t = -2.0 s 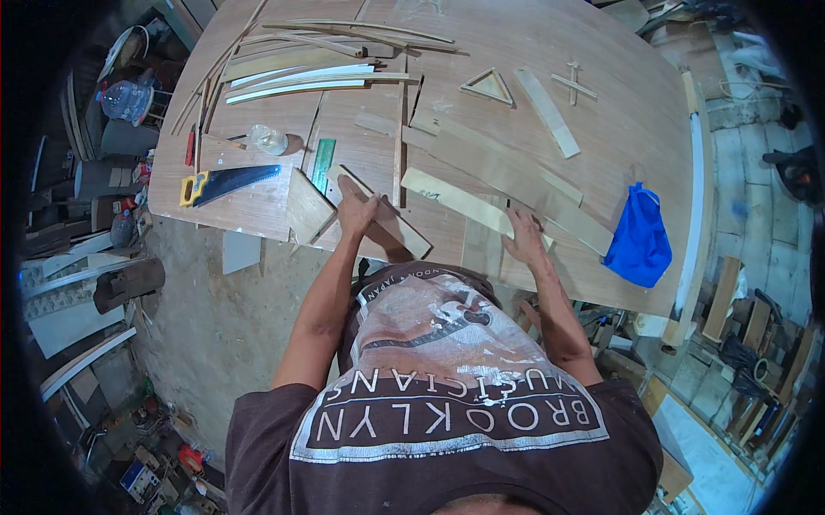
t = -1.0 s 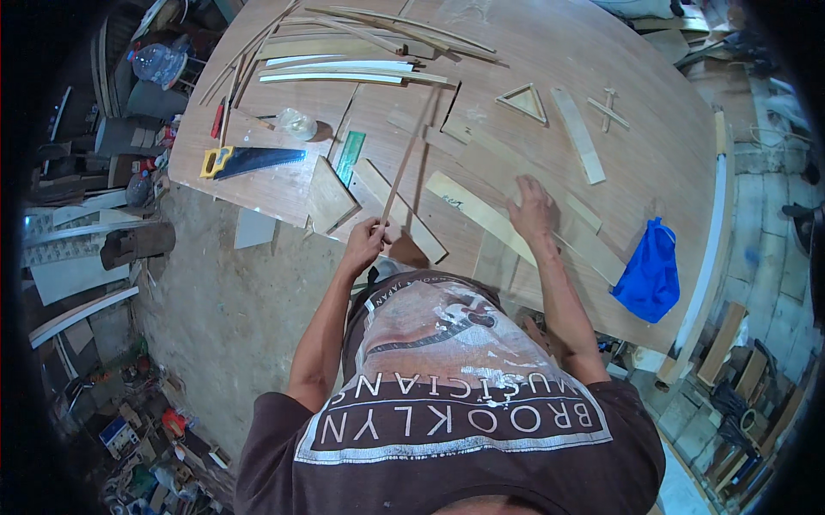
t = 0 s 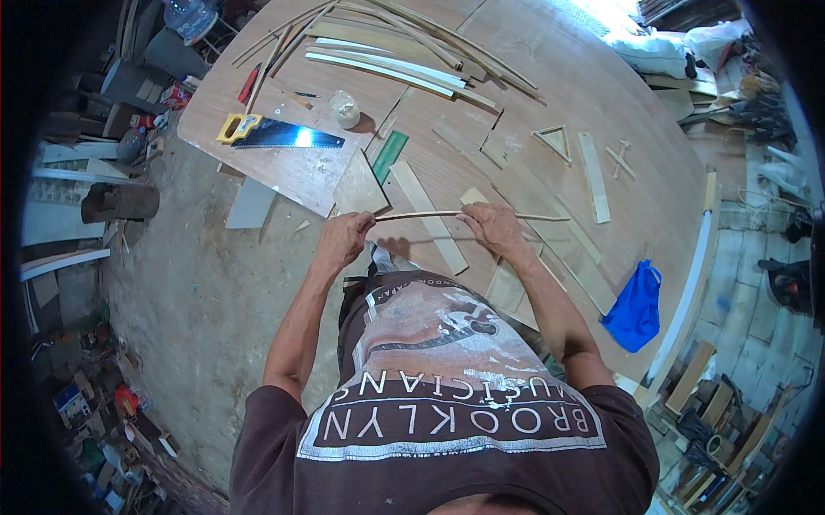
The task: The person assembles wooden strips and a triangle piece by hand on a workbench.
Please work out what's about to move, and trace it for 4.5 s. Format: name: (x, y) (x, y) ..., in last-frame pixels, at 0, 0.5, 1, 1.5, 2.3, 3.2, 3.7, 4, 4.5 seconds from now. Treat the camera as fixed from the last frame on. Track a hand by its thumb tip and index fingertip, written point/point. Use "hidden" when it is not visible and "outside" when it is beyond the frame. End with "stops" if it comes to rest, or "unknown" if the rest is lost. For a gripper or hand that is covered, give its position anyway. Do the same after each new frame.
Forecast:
thin pale wooden strip: (464, 214) (458, 216) (447, 215) (463, 223) (483, 222) hidden hidden hidden hidden
long wide wooden plank: (557, 232) (557, 232) (557, 232) (557, 232) (557, 232) (541, 244) stops
left hand: (371, 226)/(368, 223) (394, 208)/(387, 206) (389, 193)/(379, 189) (403, 188)/(394, 186) (409, 180)/(412, 177) (455, 196)/(461, 174) (451, 190)/(455, 171) (455, 187)/(457, 170) (488, 160)/(489, 149)
right hand: (462, 219)/(467, 214) (455, 219)/(463, 217) (444, 216)/(451, 220) (468, 228)/(475, 231) (505, 235)/(505, 232) (524, 231)/(536, 210) (539, 219)/(548, 200) (538, 206)/(548, 192) (552, 179)/(564, 171)

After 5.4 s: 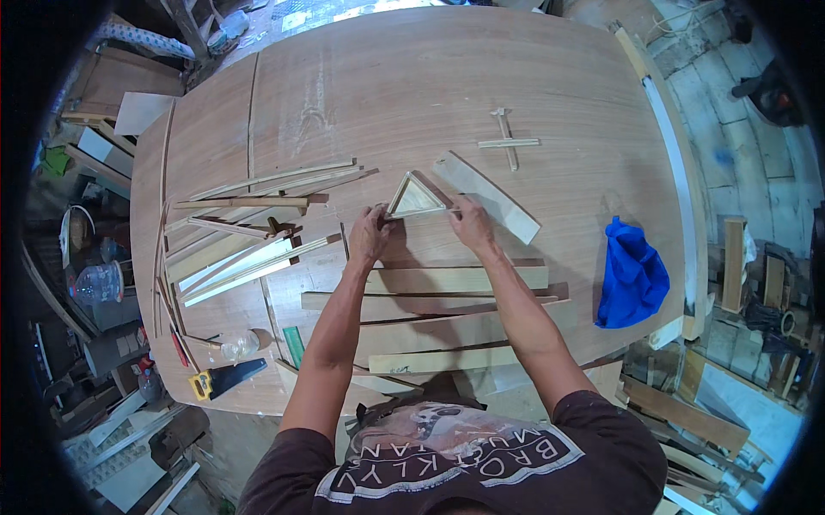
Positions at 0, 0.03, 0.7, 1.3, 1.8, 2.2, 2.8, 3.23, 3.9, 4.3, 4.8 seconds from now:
greenish wooden plank: (451, 279) (451, 279) (452, 284) (432, 286) stops
short whitish wooden plank: (487, 197) (487, 197) (548, 219) stops
small cross-shaped wooden airplane: (509, 142) (509, 142) (509, 142) (509, 142) (509, 142) (505, 142) (494, 192) (473, 236) (464, 249) (468, 250) (473, 184)
left hand: (390, 225)/(385, 208) (390, 225)/(385, 208) (378, 295)/(372, 270) (346, 306)/(334, 289) (344, 304)/(331, 293) (350, 271)/(340, 262) (438, 165)/(433, 162) (426, 206)/(427, 203) (417, 214)/(418, 216) (417, 211)/(414, 207) (340, 263)/(339, 256)
right hand: (450, 214)/(452, 202) (453, 215)/(455, 202) (563, 238)/(569, 216) (512, 270)/(537, 253) (515, 228)/(527, 218) (501, 167)/(512, 165) (502, 213)/(505, 210) (486, 256)/(489, 247) (480, 267)/(483, 261) (483, 266)/(486, 260) (474, 202)/(479, 204)

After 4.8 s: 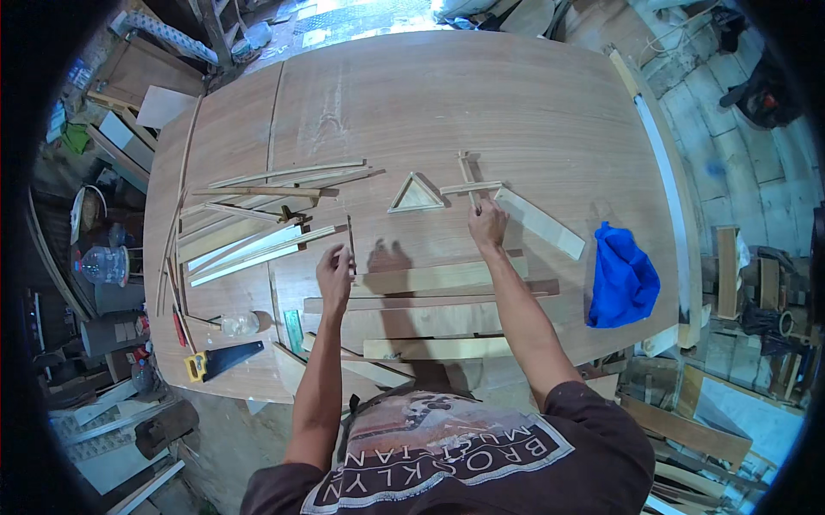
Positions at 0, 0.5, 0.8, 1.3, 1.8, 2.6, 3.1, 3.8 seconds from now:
small cross-shaped wooden airplane: (470, 187) (471, 163) stops
left hand: (346, 250)/(346, 246) (322, 314)/(320, 311) (325, 311)/(322, 306) (347, 321)/(348, 325) (380, 325)/(384, 332) (354, 365)/(363, 367) (337, 365)/(343, 373) (344, 358)/(351, 366)
right hand: (472, 207)/(477, 209) (469, 184)/(475, 185) (471, 185)/(484, 185) (475, 296)/(480, 297) (413, 325)/(414, 323) (364, 365)/(366, 374) (342, 369)/(344, 378) (376, 356)/(380, 359)

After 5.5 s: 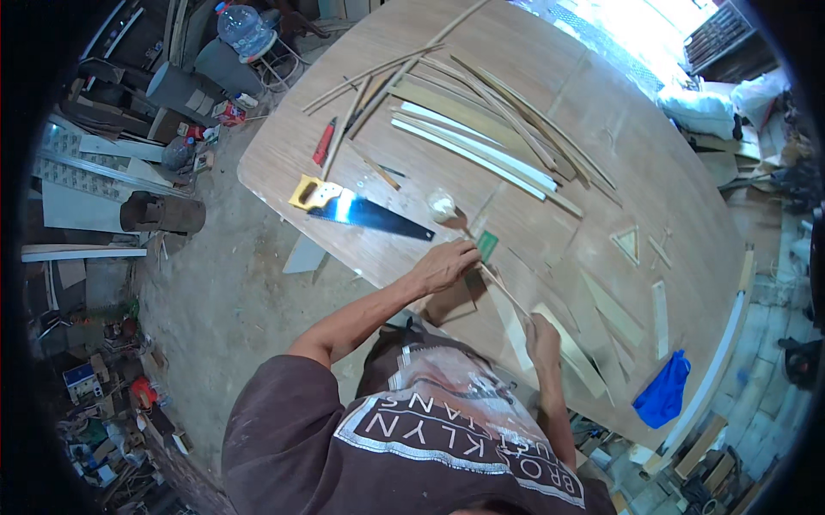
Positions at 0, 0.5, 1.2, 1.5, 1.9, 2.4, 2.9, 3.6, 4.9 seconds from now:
thin pale wooden strip: (505, 291) (567, 311) (559, 283) (553, 280) (548, 276) (540, 272) stops
long thin wooden strip: (370, 72) (370, 72) (339, 56) (469, 72) (584, 174) (601, 203) (554, 190) (543, 189) (547, 205)
shorter thin wooden strip: (344, 129) (344, 129) (344, 129) (344, 129) (344, 129) (344, 129) (344, 129) (344, 129) (318, 79)
left hand: (470, 268)/(478, 255) (332, 107)/(327, 101) (323, 118)/(324, 118) (424, 181)/(432, 180) (513, 252)/(519, 260) (533, 278)/(535, 289) (503, 261)/(515, 267) (504, 268)/(511, 263) (325, 133)/(322, 133)
right hand: (532, 322)/(534, 322) (567, 341)/(564, 349) (561, 313)/(566, 305) (528, 231)/(530, 220) (530, 251)/(530, 248) (559, 279)/(553, 287) (585, 294)/(579, 293) (541, 246)/(541, 242) (543, 292)/(552, 284)

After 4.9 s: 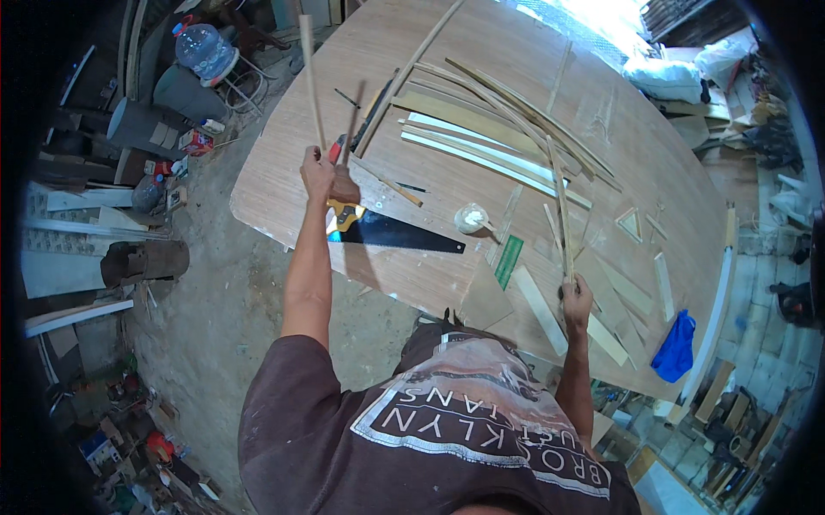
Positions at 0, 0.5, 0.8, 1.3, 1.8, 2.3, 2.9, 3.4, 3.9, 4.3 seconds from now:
long thin wooden strip: (559, 200) (562, 208) (575, 231) (589, 257) (584, 239) (561, 208) (556, 190) (558, 215) (581, 213) (690, 333)
shorter thin wooden strip: (313, 90) (426, 141) (519, 196) (542, 220) (535, 191) (537, 232) (529, 257) (532, 219) (534, 182) (534, 182)
left hand: (329, 149)/(323, 150) (437, 189)/(438, 180) (528, 258)/(526, 241) (559, 270)/(552, 257) (558, 224)/(546, 218) (569, 264)/(562, 268) (553, 267)/(547, 272) (549, 282)/(540, 288) (482, 307)/(457, 281) (476, 307)/(443, 282)
right hand: (567, 282)/(572, 273) (572, 288)/(565, 284) (577, 303)/(576, 295) (586, 312)/(587, 308) (596, 301)/(594, 301) (581, 300)/(580, 300) (591, 260)/(592, 252) (588, 302)/(589, 292) (610, 269)/(610, 260) (685, 385)/(682, 350)

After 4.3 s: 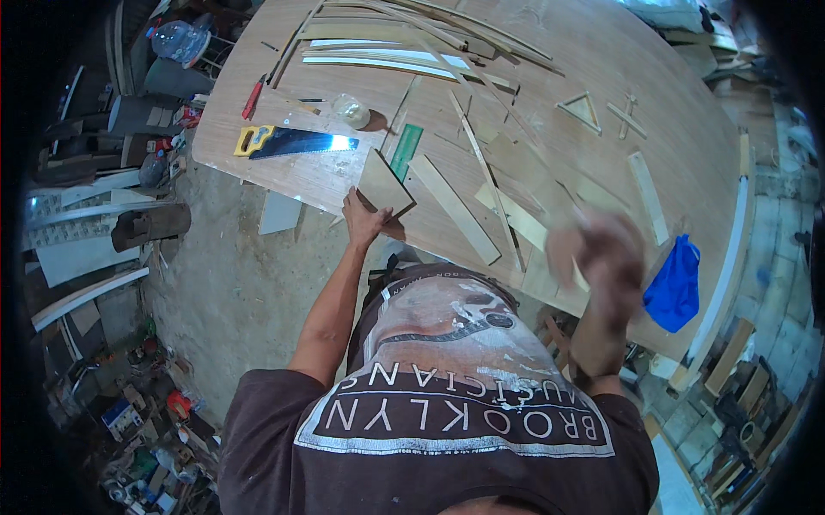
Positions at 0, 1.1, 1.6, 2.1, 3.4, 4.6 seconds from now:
pale yellow plank with black marking: (531, 230) (536, 233) (518, 229) (522, 235) (576, 216) (575, 206)
long wide wooden plank: (548, 200) (564, 213) (564, 215) (566, 187) stops
left hand: (388, 210)/(352, 187) (438, 205)/(455, 194) (463, 225)/(480, 204) (461, 232)/(486, 208) (446, 217)/(463, 204) (441, 164)/(448, 167)
right hand: (606, 281)/(585, 206) (549, 256)/(563, 239) (554, 244)/(565, 243) (535, 250)/(554, 239) (593, 239)/(598, 214) (555, 263)/(551, 268)

